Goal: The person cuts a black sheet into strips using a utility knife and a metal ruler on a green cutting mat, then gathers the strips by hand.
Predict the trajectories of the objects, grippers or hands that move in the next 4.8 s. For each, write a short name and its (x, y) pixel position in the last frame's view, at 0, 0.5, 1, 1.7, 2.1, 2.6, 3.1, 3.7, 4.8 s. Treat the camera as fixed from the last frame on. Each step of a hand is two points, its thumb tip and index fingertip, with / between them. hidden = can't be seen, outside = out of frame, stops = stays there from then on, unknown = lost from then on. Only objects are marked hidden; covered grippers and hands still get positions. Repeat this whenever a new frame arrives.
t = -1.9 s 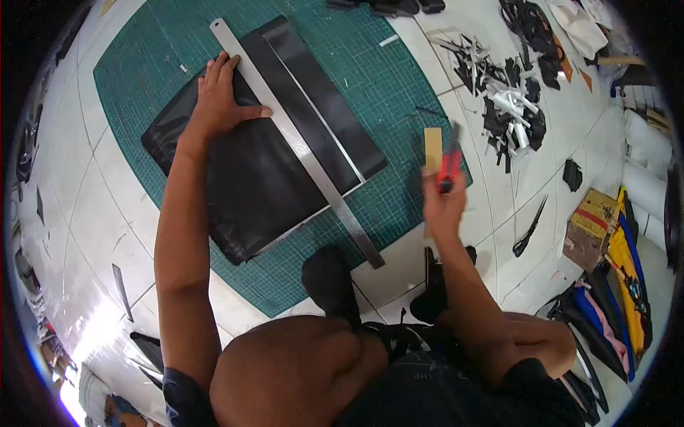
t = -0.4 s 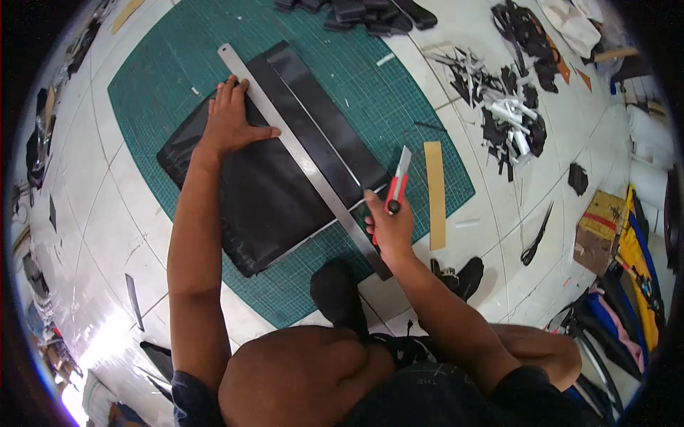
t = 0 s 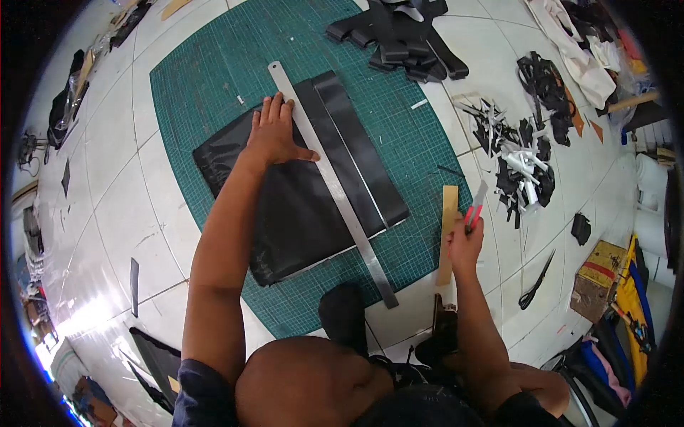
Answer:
red utility knife: (474, 211) (423, 201) (460, 182) (469, 208) (453, 158) (326, 89) (324, 89) (324, 88) (398, 239)
long metal ruler: (333, 184) (333, 184) (333, 184) (333, 184) (333, 184) (325, 169) (325, 170) (326, 171) (334, 185)
tan cardboard template strip: (448, 235) (448, 235) (448, 235) (447, 241) (410, 179) (314, 128) (318, 130) (320, 131) (392, 270)
black folded strip: (362, 149) (361, 147) (394, 126) stops
right hand: (452, 213)/(456, 215) (393, 209)/(412, 204) (436, 176)/(451, 176) (450, 215)/(459, 215) (433, 160)/(434, 153) (319, 104)/(330, 104) (316, 106)/(323, 104) (316, 104)/(323, 103) (388, 251)/(392, 246)

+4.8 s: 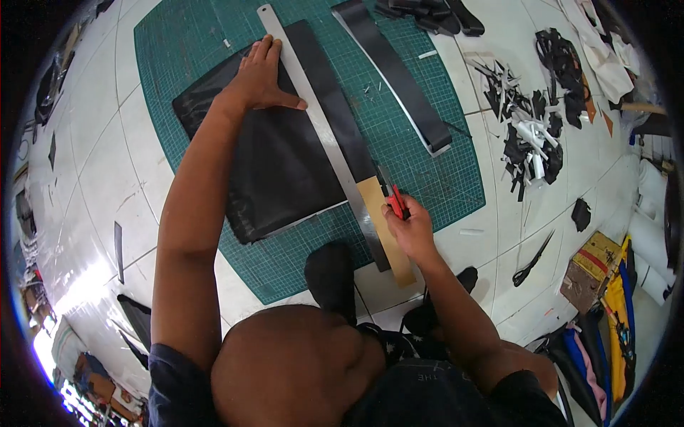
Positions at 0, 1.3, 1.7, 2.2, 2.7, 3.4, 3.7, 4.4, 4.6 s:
red utility knife: (394, 197) (420, 164) (319, 63) (292, 43) (324, 107) (389, 227) (346, 102) (291, 45) (289, 43)
tan cardboard template strip: (386, 232) (406, 196) hidden hidden hidden (425, 213) stops
right hand: (383, 210)/(387, 204) (402, 179)/(413, 168) (319, 92)/(336, 83) (295, 64)/(308, 54) (325, 139)/(339, 123) (388, 253)/(401, 237) (341, 131)/(358, 120) (292, 69)/(307, 57) (294, 67)/(306, 56)

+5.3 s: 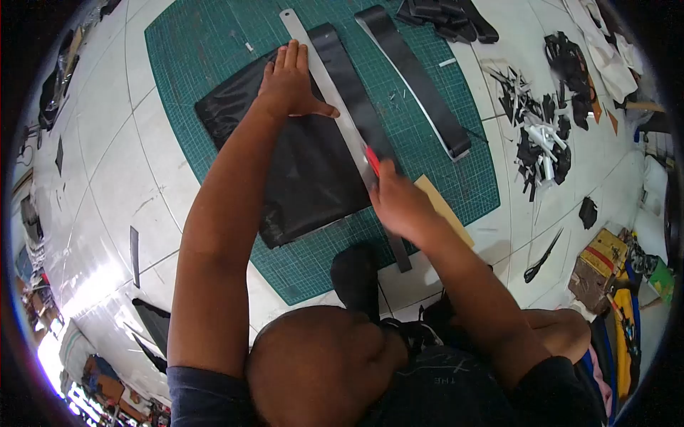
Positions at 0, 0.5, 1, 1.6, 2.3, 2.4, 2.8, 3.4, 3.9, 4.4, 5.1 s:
red utility knife: (373, 161) (427, 230) (437, 223) (418, 162) (416, 153) (447, 156) (461, 195) stops
long metal ruler: (352, 138) (352, 138) (352, 138) (352, 138) (352, 138) (352, 138) (352, 138) (355, 140) (328, 129) (326, 144) (324, 136)
tan cardboard template strip: (446, 212) (446, 212) (446, 212) (446, 212) (446, 212) (446, 212) (446, 212) (446, 212) (446, 212) (442, 213) (336, 106)
black folded strip: (360, 107) (360, 107) (364, 104) (367, 77) stops
right hand: (375, 188)/(386, 175) (422, 256)/(433, 246) (426, 243)/(435, 230) (409, 185)/(419, 178) (415, 172)/(426, 159) (439, 172)/(447, 156) (459, 209)/(468, 188) (379, 235)/(400, 220) (361, 243)/(379, 230) (423, 208)/(443, 197) (317, 68)/(325, 60)

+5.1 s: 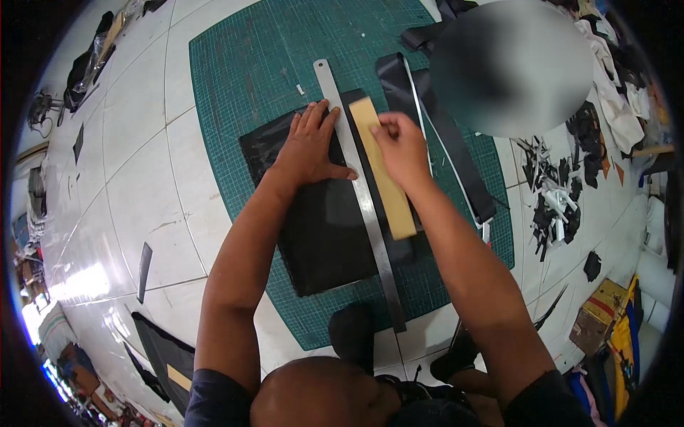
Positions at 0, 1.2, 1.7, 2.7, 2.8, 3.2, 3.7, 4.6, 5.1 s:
red utility knife: (486, 235) (486, 235) (486, 235) (486, 235) (486, 235) (486, 235) (487, 254) (362, 131) (347, 114)
long metal ruler: (362, 193) (364, 203) (363, 208) (365, 205) stops
tan cardboard template strip: (383, 168) (425, 262) (416, 304) (417, 306) (417, 306) (426, 310) stops
left hand: (350, 176)/(333, 108) (350, 179)/(333, 110) (347, 180)/(335, 108) (353, 179)/(333, 109) (353, 179)/(333, 108) (351, 178)/(332, 107) (354, 180)/(338, 129) (359, 206)/(340, 130) (359, 205)/(342, 129)
right hand: (371, 128)/(379, 121) (420, 240)/(423, 229) (409, 279)/(413, 270) (410, 275)/(413, 267) (410, 275)/(413, 267) (423, 284)/(426, 277) (478, 267)/(489, 260) (357, 154)/(374, 151) (343, 133)/(359, 129)

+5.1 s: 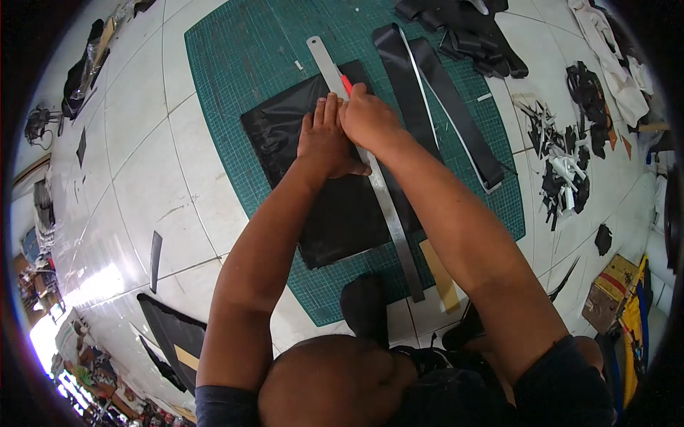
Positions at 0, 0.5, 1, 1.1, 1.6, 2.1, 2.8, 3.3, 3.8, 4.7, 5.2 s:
red utility knife: (346, 84) (384, 170) (422, 266) (426, 266) (348, 90) (346, 89) (359, 108) (386, 172) (446, 236) (424, 232) (360, 104)
right hand: (343, 102)/(360, 98) (383, 196)/(397, 183) (421, 290)/(433, 282) (426, 287)/(439, 278) (343, 108)/(361, 107) (341, 104)/(359, 104) (357, 131)/(375, 118) (385, 197)/(398, 185) (441, 264)/(452, 250) (422, 253)/(432, 242) (358, 125)/(374, 122)

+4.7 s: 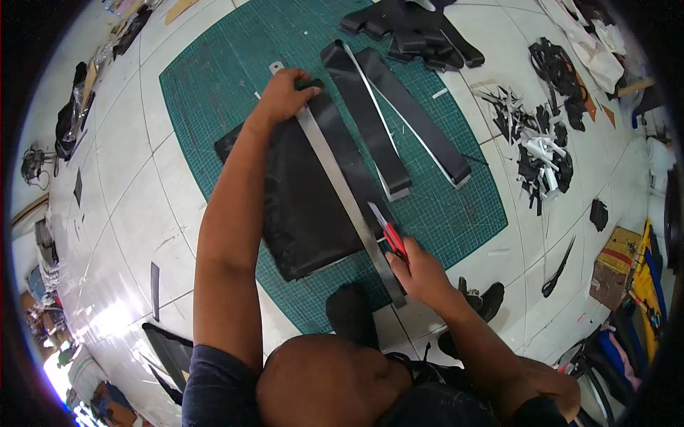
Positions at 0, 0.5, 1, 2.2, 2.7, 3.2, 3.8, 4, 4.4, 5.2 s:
red utility knife: (391, 236) (312, 124) (310, 115) (379, 182) (419, 210) (434, 214) (417, 217) (419, 213) (432, 215) (388, 235)
black folded strip: (346, 155) (342, 156) (342, 156) (342, 156) (342, 156) (366, 188) (364, 181) (361, 173) (350, 131) (343, 124)
left hand: (313, 88)/(305, 75) (302, 134)/(291, 104) (302, 136)/(290, 105) (303, 133)/(292, 104) (327, 161)/(341, 124) (313, 134)/(317, 108) (328, 120)/(322, 106) (327, 112)/(323, 101) (323, 61)/(315, 51) (246, 138)/(239, 133)
right hand: (391, 257)/(401, 245) (311, 144)/(328, 138) (308, 133)/(325, 128) (374, 211)/(393, 206) (401, 232)/(421, 226) (410, 233)/(429, 228) (390, 240)/(413, 226) (394, 238)/(412, 226) (408, 231)/(424, 223) (376, 264)/(395, 246)

